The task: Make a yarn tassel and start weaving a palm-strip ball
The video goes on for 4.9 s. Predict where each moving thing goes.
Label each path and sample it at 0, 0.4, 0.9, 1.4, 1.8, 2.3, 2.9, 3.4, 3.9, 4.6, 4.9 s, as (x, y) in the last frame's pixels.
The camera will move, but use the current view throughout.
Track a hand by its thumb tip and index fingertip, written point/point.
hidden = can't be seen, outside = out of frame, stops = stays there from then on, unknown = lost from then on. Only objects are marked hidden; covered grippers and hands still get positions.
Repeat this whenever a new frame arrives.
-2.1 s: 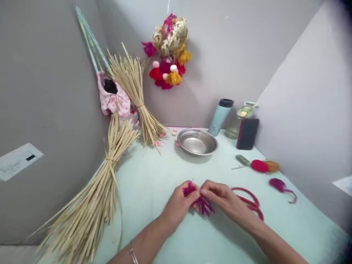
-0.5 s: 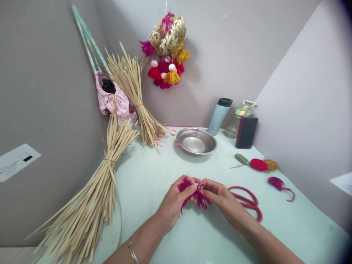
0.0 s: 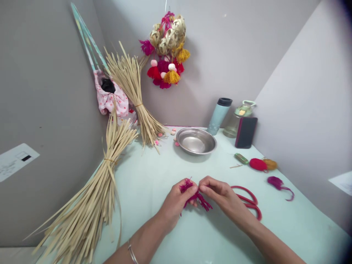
left hand: (199, 185)/(197, 192) (198, 184)/(197, 192) (198, 185)/(195, 193) (198, 184)/(198, 192) (193, 178)/(196, 182) (200, 188)/(198, 189) (200, 189)/(197, 192) (201, 191)/(198, 193) (202, 190)/(198, 193) (201, 192)/(198, 194) (196, 190)/(194, 192)

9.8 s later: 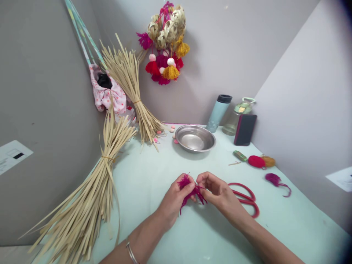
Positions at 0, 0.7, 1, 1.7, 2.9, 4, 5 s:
magenta yarn tassel: (190, 190) (192, 193) (193, 194) (195, 197) (193, 194) (194, 194) (192, 188)
left hand: (197, 183)/(194, 186) (195, 185)/(194, 191) (195, 185)/(194, 190) (199, 189)/(197, 196) (200, 186)/(195, 190) (201, 189)/(198, 192) (199, 186)/(195, 187)
right hand: (198, 187)/(199, 185) (197, 188)/(202, 190) (202, 184)/(202, 187) (201, 186)/(204, 187) (207, 175)/(208, 179) (199, 190)/(201, 193) (197, 181)/(199, 188)

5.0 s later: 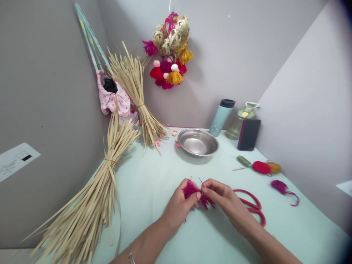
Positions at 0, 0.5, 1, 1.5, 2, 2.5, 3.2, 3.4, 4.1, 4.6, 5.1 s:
left hand: (202, 193)/(199, 193) (200, 189)/(198, 192) (200, 193)/(198, 192) (192, 179)/(192, 187) (201, 189)/(198, 193) (205, 194)/(200, 197) (202, 192)/(200, 195) (203, 194)/(200, 196) (203, 195)/(201, 198) (202, 191)/(200, 196) (203, 195)/(200, 199)
right hand: (201, 187)/(203, 194) (207, 183)/(207, 194) (201, 193)/(203, 198) (201, 191)/(206, 204) (203, 191)/(205, 196) (204, 188)/(205, 194) (202, 193)/(204, 197) (202, 196)/(205, 200) (204, 189)/(210, 202) (203, 191)/(205, 197) (204, 194)/(207, 199)

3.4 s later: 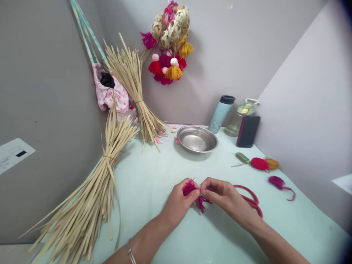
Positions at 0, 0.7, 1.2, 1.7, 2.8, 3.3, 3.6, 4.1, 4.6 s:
left hand: (202, 190)/(199, 192) (202, 191)/(199, 194) (201, 187)/(199, 192) (201, 190)/(199, 194) (201, 185)/(198, 191) (200, 185)/(198, 190) (199, 182)/(196, 187) (201, 190)/(198, 189) (200, 184)/(195, 190)
right hand: (200, 192)/(203, 195) (203, 185)/(208, 197) (202, 187)/(204, 193) (203, 190)/(206, 195) (203, 191)/(206, 196) (202, 192)/(204, 197) (200, 188)/(204, 194) (199, 193)/(204, 197) (196, 195)/(197, 194)

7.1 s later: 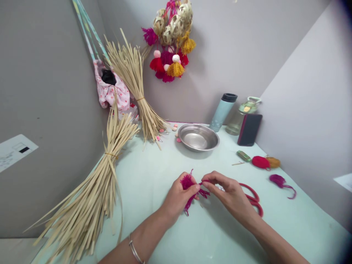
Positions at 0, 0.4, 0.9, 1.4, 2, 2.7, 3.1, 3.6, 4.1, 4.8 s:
left hand: (201, 184)/(196, 185) (195, 177)/(192, 180) (202, 183)/(199, 186) (197, 179)/(195, 183) (204, 187)/(201, 188) (203, 189)/(201, 190) (199, 188)/(198, 189) (200, 186)/(198, 190) (201, 182)/(197, 187) (202, 183)/(199, 188)
right hand: (203, 182)/(203, 185) (201, 193)/(199, 196) (201, 185)/(203, 193) (203, 182)/(204, 191) (202, 185)/(207, 197) (202, 189)/(204, 192) (201, 191)/(203, 194) (201, 188)/(203, 194) (201, 187)/(204, 193) (203, 184)/(205, 191)

